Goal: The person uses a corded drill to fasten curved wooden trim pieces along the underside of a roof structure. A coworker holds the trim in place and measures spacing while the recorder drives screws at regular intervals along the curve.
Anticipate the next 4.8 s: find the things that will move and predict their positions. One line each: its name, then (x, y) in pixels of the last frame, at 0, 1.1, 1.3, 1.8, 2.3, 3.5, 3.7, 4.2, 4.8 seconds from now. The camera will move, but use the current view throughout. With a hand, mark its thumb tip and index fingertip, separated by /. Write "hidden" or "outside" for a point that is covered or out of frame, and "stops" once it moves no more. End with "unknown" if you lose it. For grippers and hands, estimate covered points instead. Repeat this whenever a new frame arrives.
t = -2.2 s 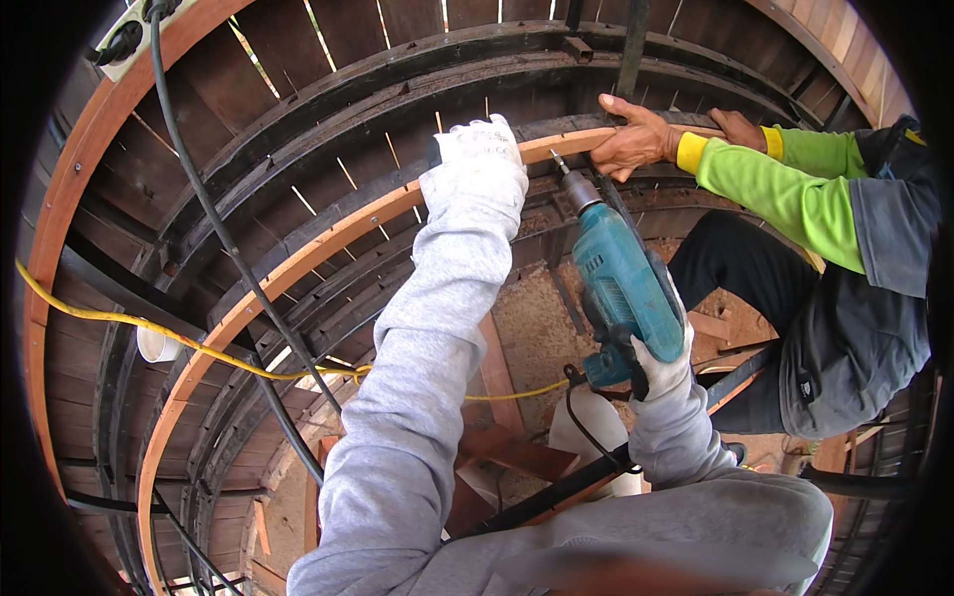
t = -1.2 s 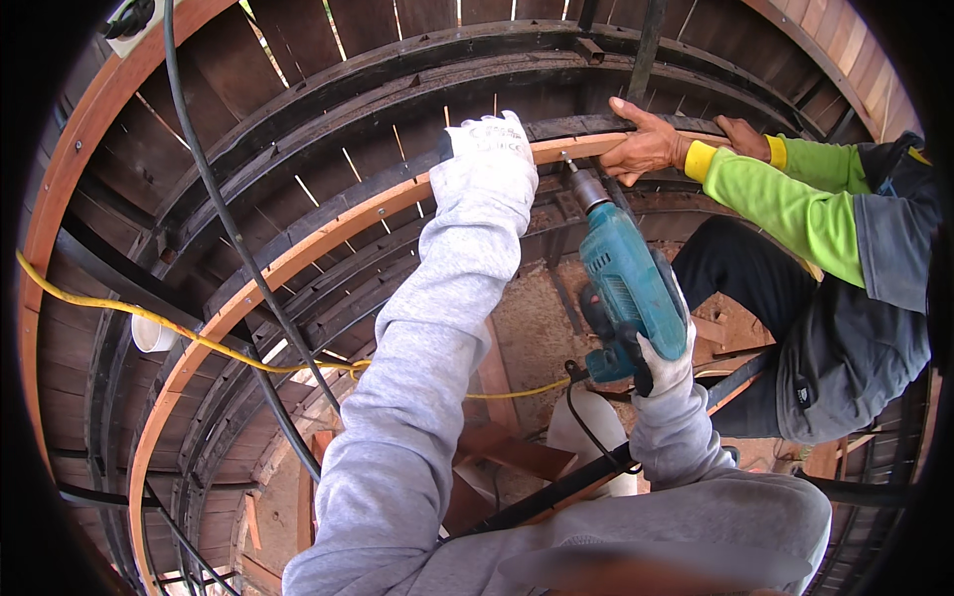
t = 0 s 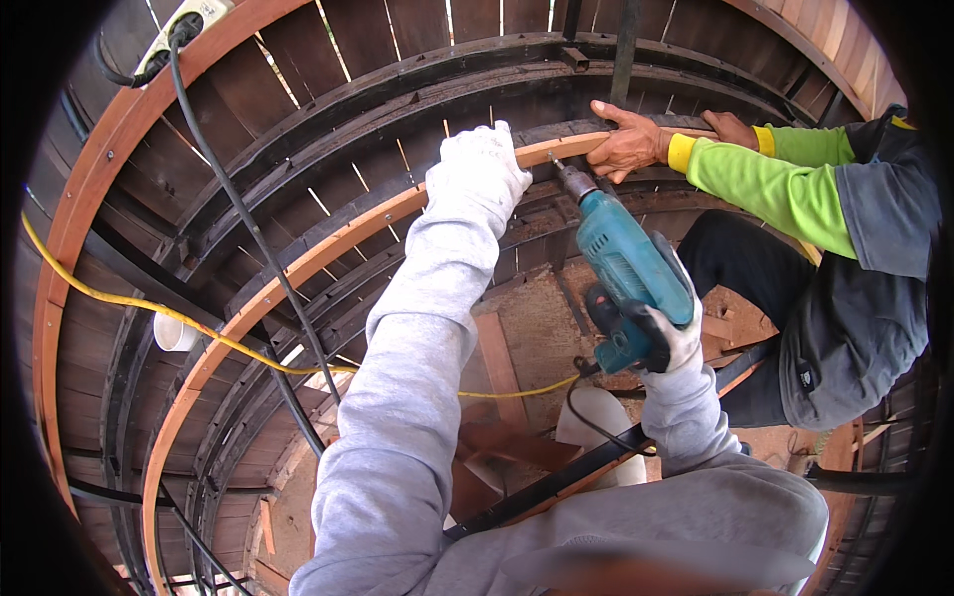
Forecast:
teal corded drill: (626, 268) (659, 319) (664, 288) (675, 267) (663, 305) (635, 324) (641, 313) (637, 306) (626, 308)
left hand: (526, 174)/(496, 126) (527, 574)/(537, 563) (461, 574)/(472, 573) (476, 542)/(470, 540) (383, 584)/(386, 574) (474, 477)/(469, 473) (480, 484)/(476, 479) (479, 490)/(477, 484) (520, 532)/(521, 521)
right hand: (644, 311)/(664, 242) (696, 323)/(658, 278) (700, 297)/(660, 260) (671, 241)/(641, 209) (690, 313)/(669, 264) (667, 323)/(634, 280) (674, 322)/(639, 283) (668, 316)/(633, 275) (653, 314)/(622, 277)

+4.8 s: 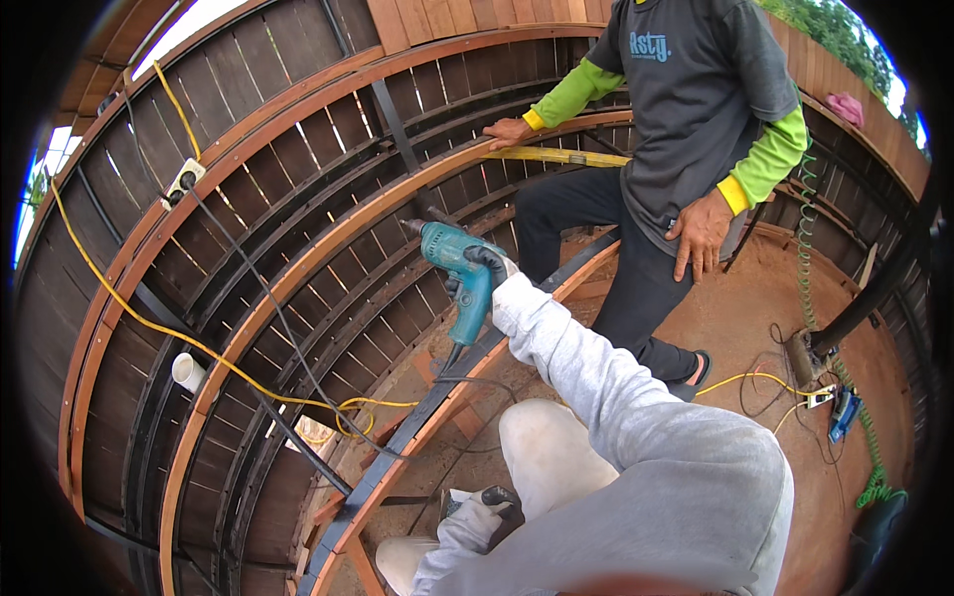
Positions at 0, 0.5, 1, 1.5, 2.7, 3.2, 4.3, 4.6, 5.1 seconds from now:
teal corded drill: (462, 264) (466, 262) (466, 260) (466, 261) (469, 260) (463, 255) (495, 225) (586, 203) (813, 260)
left hand: (508, 510)/(506, 502) (501, 503)/(498, 497) (490, 500)/(488, 495) (489, 498)/(490, 493) (455, 441)/(456, 428) (438, 372)/(428, 365) (424, 356)/(415, 347) (436, 359)/(432, 353) (442, 364)/(433, 359)
right hand: (471, 253)/(457, 250) (473, 253)/(458, 251) (475, 249)/(460, 247) (474, 250)/(460, 250) (480, 251)/(464, 245) (475, 246)/(461, 240) (531, 258)/(511, 200) (637, 263)/(597, 198) (801, 360)/(820, 262)

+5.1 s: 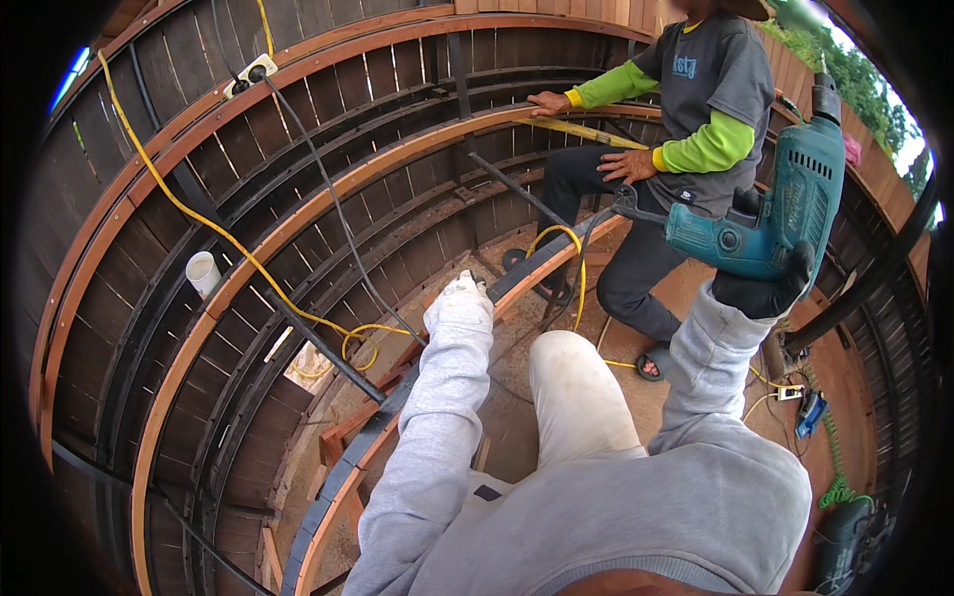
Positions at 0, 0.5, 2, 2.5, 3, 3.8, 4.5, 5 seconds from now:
teal corded drill: (797, 201) (575, 145) (409, 208) (406, 211) (408, 204) (403, 215) (413, 225) (412, 231)
left hand: (482, 283)/(470, 281) (472, 275)/(451, 266) (441, 253)/(419, 239) (443, 251)/(421, 241) (415, 271)/(416, 264) (392, 207)/(394, 207) (365, 228)/(368, 227) (370, 241)/(365, 240)
right hand: (794, 257)/(802, 209) (574, 225)/(623, 137) (419, 238)/(418, 194) (417, 238)/(407, 197) (412, 230)/(415, 188) (412, 251)/(406, 205) (418, 250)/(417, 205) (415, 253)/(417, 214)

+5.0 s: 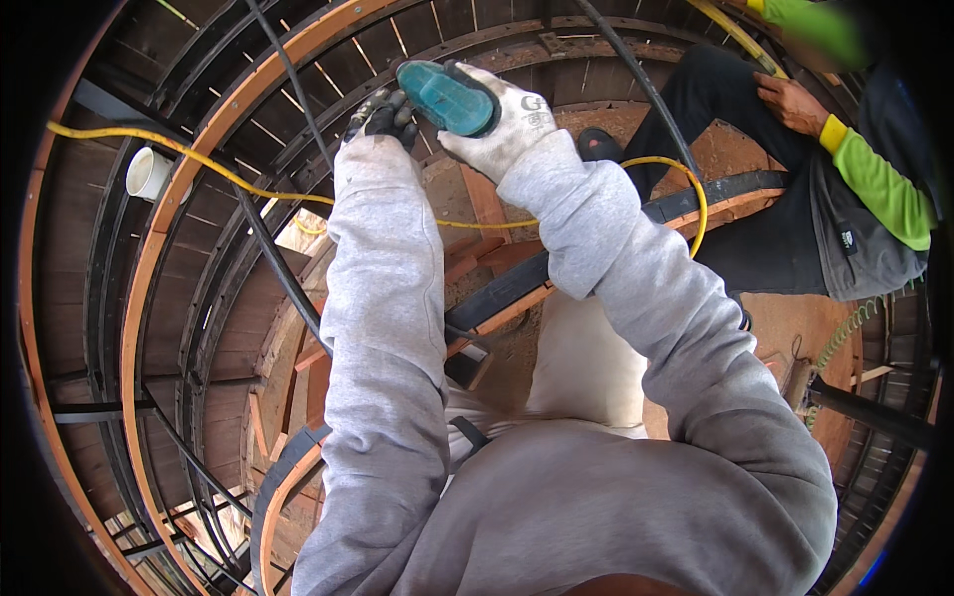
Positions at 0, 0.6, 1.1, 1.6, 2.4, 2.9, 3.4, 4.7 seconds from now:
teal corded drill: (444, 98) (463, 81) hidden hidden (651, 222) (710, 160) (715, 149) (758, 266)
left hand: (383, 94)/(380, 88) (366, 92)/(369, 85) (370, 88)/(378, 74) (389, 57)/(408, 48) (418, 103)/(420, 94) (523, 186)/(503, 186) (518, 186)/(505, 185) (669, 83)/(674, 83)

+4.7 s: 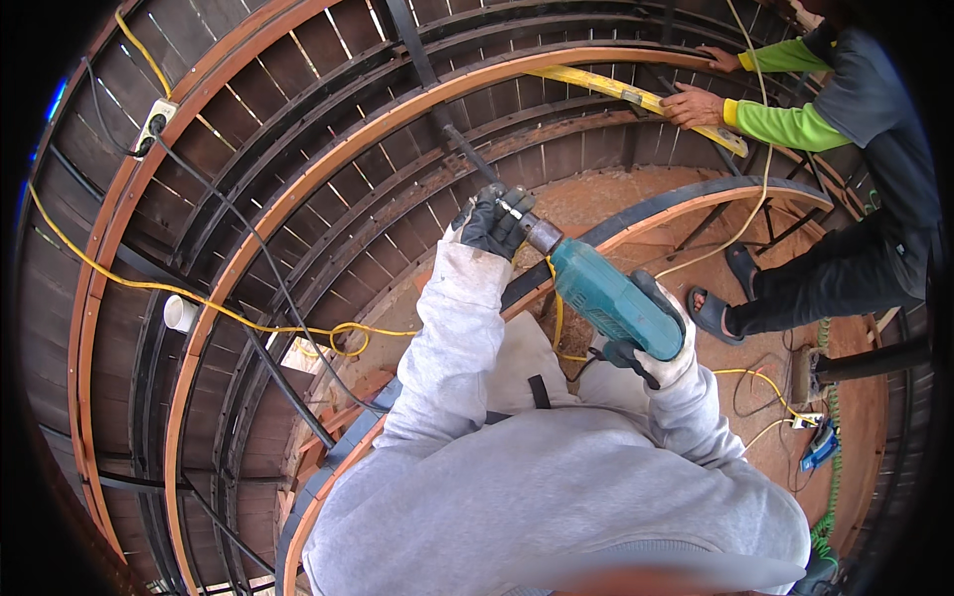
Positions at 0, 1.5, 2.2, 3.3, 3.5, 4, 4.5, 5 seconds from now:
teal corded drill: (608, 298) (602, 182) (558, 137) stops
left hand: (483, 191)/(495, 185) (497, 91)/(506, 92) (492, 80)/(491, 88) (479, 91)/(465, 61) (476, 88)/(463, 65) (472, 80)/(470, 64) stops
right hand: (625, 353)/(641, 274) (620, 195)/(604, 176) (573, 134)/(563, 131) (555, 135)/(560, 126) (553, 137)/(562, 123) (559, 128)/(563, 117) (563, 124)/(562, 119) (570, 127)/(559, 125)

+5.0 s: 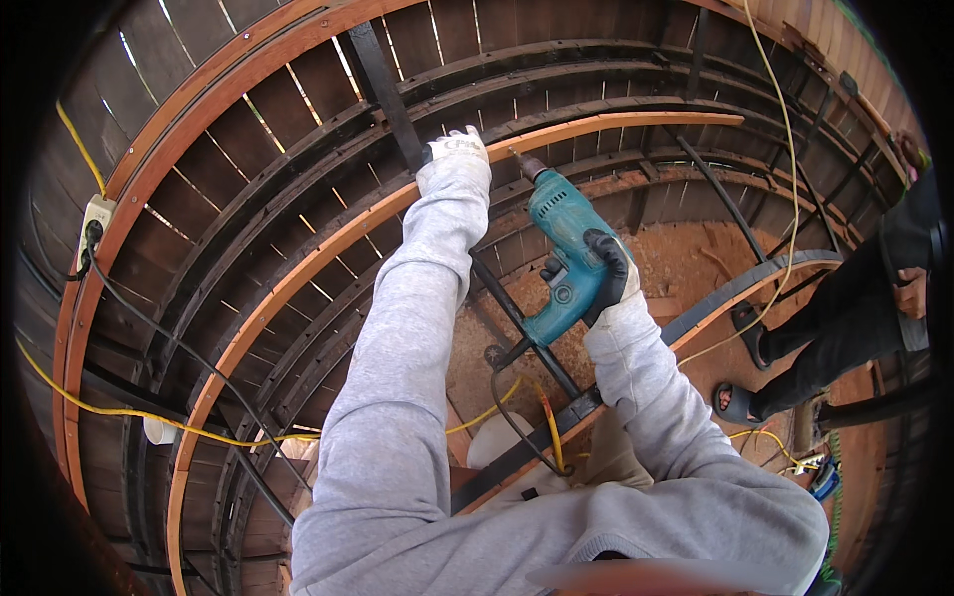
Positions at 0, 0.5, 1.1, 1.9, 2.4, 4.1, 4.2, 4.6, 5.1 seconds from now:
left hand: (468, 154)/(464, 136) (472, 162)/(460, 135) (485, 171)/(463, 139) (483, 169)/(464, 139) (484, 168)/(465, 140) (484, 171)/(464, 144) (484, 171)/(464, 143) (471, 157)/(464, 140) (475, 163)/(464, 142)

